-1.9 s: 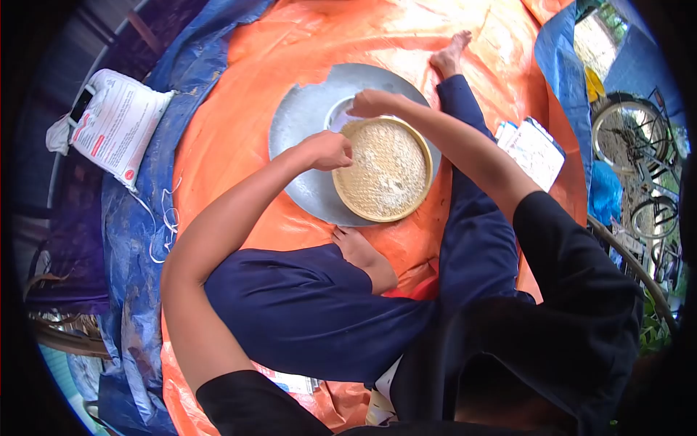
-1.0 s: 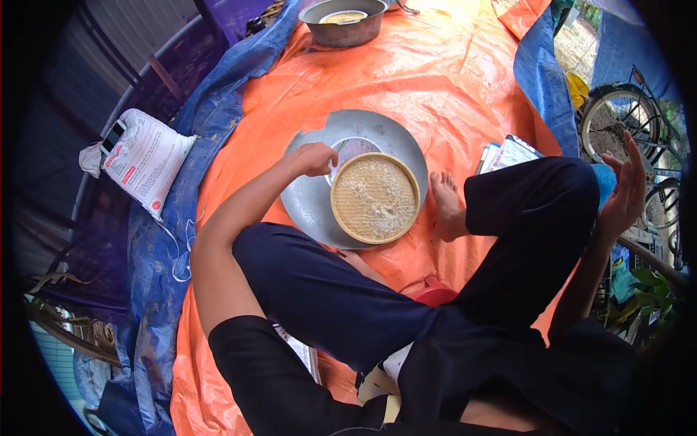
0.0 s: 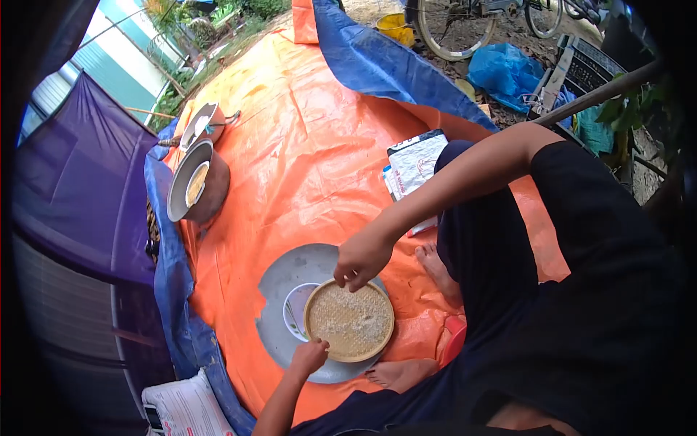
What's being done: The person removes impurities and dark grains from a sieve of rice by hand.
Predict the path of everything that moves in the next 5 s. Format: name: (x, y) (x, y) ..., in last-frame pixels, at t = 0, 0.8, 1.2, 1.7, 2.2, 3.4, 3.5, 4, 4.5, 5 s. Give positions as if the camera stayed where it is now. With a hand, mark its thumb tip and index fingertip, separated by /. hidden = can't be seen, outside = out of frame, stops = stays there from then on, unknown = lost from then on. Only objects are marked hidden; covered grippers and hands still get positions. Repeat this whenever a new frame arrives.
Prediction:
left hand: (326, 354)/(326, 347) (336, 337)/(334, 315) (336, 326)/(346, 313) (344, 322)/(352, 311) (353, 315)/(355, 305) (325, 321)/(331, 318) (322, 320)/(332, 317) (330, 313)/(344, 309) (338, 321)/(338, 315) (345, 321)/(341, 319)
right hand: (353, 294)/(347, 286) (362, 303)/(360, 301) (364, 305)/(362, 301) (362, 298)/(360, 294) (366, 299)/(359, 294) (348, 292)/(346, 303) (343, 289)/(342, 304) (336, 294)/(325, 316) (336, 289)/(325, 318) (338, 287)/(327, 321)

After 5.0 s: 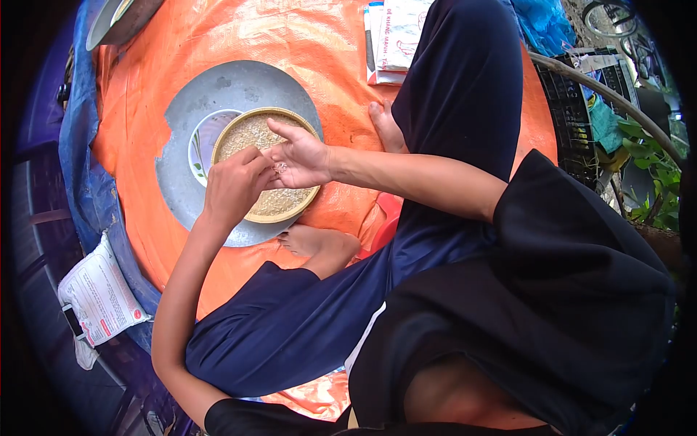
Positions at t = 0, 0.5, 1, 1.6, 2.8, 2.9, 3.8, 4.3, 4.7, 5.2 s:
left hand: (271, 171)/(266, 167) (259, 168)/(257, 163) (275, 173)/(275, 166) (274, 172)/(274, 164) (255, 167)/(254, 162) (266, 165)/(265, 159) (262, 182)/(256, 184) (261, 183)/(256, 183) (259, 182)/(254, 184) (254, 184)/(252, 183)
right hand: (272, 119)/(245, 167) (275, 115)/(248, 161) (277, 113)/(245, 161) (275, 116)/(246, 168) (270, 122)/(252, 158) (272, 127)/(252, 161) (285, 132)/(272, 156) stops

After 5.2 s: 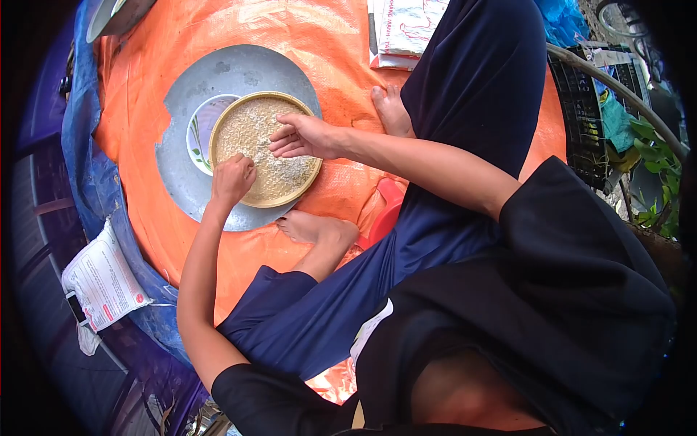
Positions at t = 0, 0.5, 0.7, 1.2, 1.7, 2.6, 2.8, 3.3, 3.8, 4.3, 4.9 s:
left hand: (251, 169)/(249, 168) (251, 173)/(248, 171) (244, 169)/(243, 168) (245, 134)/(245, 128) (251, 166)/(244, 155) (252, 168)/(249, 167) (249, 169)/(249, 170) (258, 172)/(257, 170) (244, 161)/(238, 164) (256, 151)/(248, 138) (255, 178)/(251, 173)
right hand: (279, 117)/(272, 141) (274, 116)/(268, 142) (273, 117)/(268, 141) (276, 113)/(268, 137) (264, 129)/(251, 159) (261, 128)/(254, 157) (253, 129)/(247, 159) (259, 121)/(248, 156) (275, 115)/(270, 143) (271, 116)/(260, 145) (264, 125)/(255, 153)

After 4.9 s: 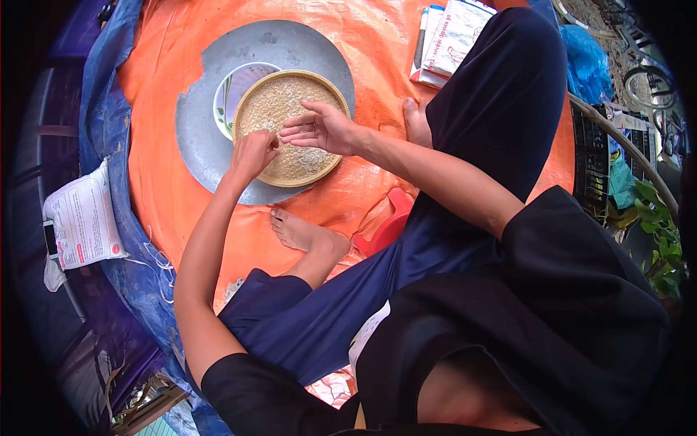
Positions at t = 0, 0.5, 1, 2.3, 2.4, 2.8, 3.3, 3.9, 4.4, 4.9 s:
left hand: (275, 153)/(273, 146) (278, 153)/(274, 148) (278, 151)/(277, 153) (277, 154)/(275, 154) (276, 154)/(273, 153) (291, 126)/(289, 121) (304, 127)/(302, 122) (306, 142)/(303, 122) (310, 152)/(307, 153) (290, 126)/(292, 125)
right hand: (304, 100)/(286, 126) (303, 101)/(284, 127) (301, 100)/(285, 128) (304, 97)/(284, 125) (304, 98)/(285, 125) (313, 104)/(302, 121) (312, 109)/(298, 121) (315, 111)/(303, 123) (316, 107)/(306, 119) (318, 107)/(307, 116)

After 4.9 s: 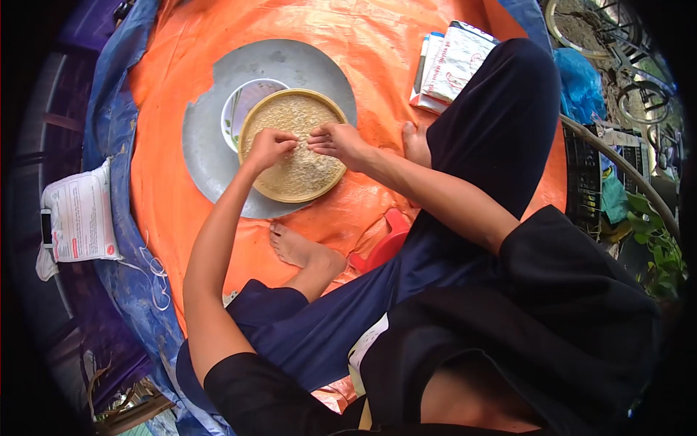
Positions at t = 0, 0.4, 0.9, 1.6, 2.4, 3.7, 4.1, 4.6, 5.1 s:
left hand: (294, 143)/(296, 142) (278, 133)/(284, 134) (286, 134)/(289, 133) (295, 138)/(293, 136) (300, 137)/(300, 131) (292, 128)/(294, 127) (304, 120)/(302, 115) (333, 121)/(336, 116) (327, 124)/(332, 116)
right hand: (322, 126)/(311, 134) (323, 125)/(312, 135) (325, 127)/(312, 135) (325, 122)/(309, 132) (330, 118)/(318, 128) (327, 120)/(316, 129) (330, 119)/(319, 126) (337, 115)/(319, 122) (344, 100)/(317, 119)

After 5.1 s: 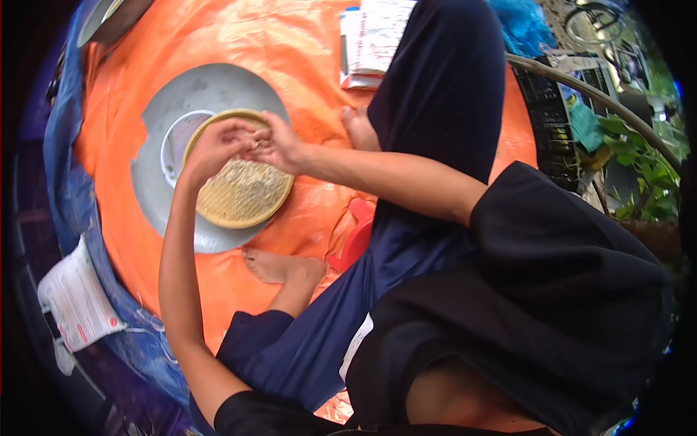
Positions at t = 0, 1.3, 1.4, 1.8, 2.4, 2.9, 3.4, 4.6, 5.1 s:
left hand: (252, 143)/(255, 132) (256, 150)/(248, 143) (259, 151)/(256, 146) (256, 153)/(253, 153) (261, 162)/(258, 160) (229, 156)/(223, 153) (252, 157)/(243, 150) (263, 151)/(262, 152) (251, 157)/(240, 157)
right hand: (265, 111)/(246, 138) (265, 110)/(240, 143) (262, 110)/(236, 142) (264, 112)/(240, 139) (257, 120)/(237, 146) (255, 115)/(232, 157) (254, 116)/(229, 152) stops

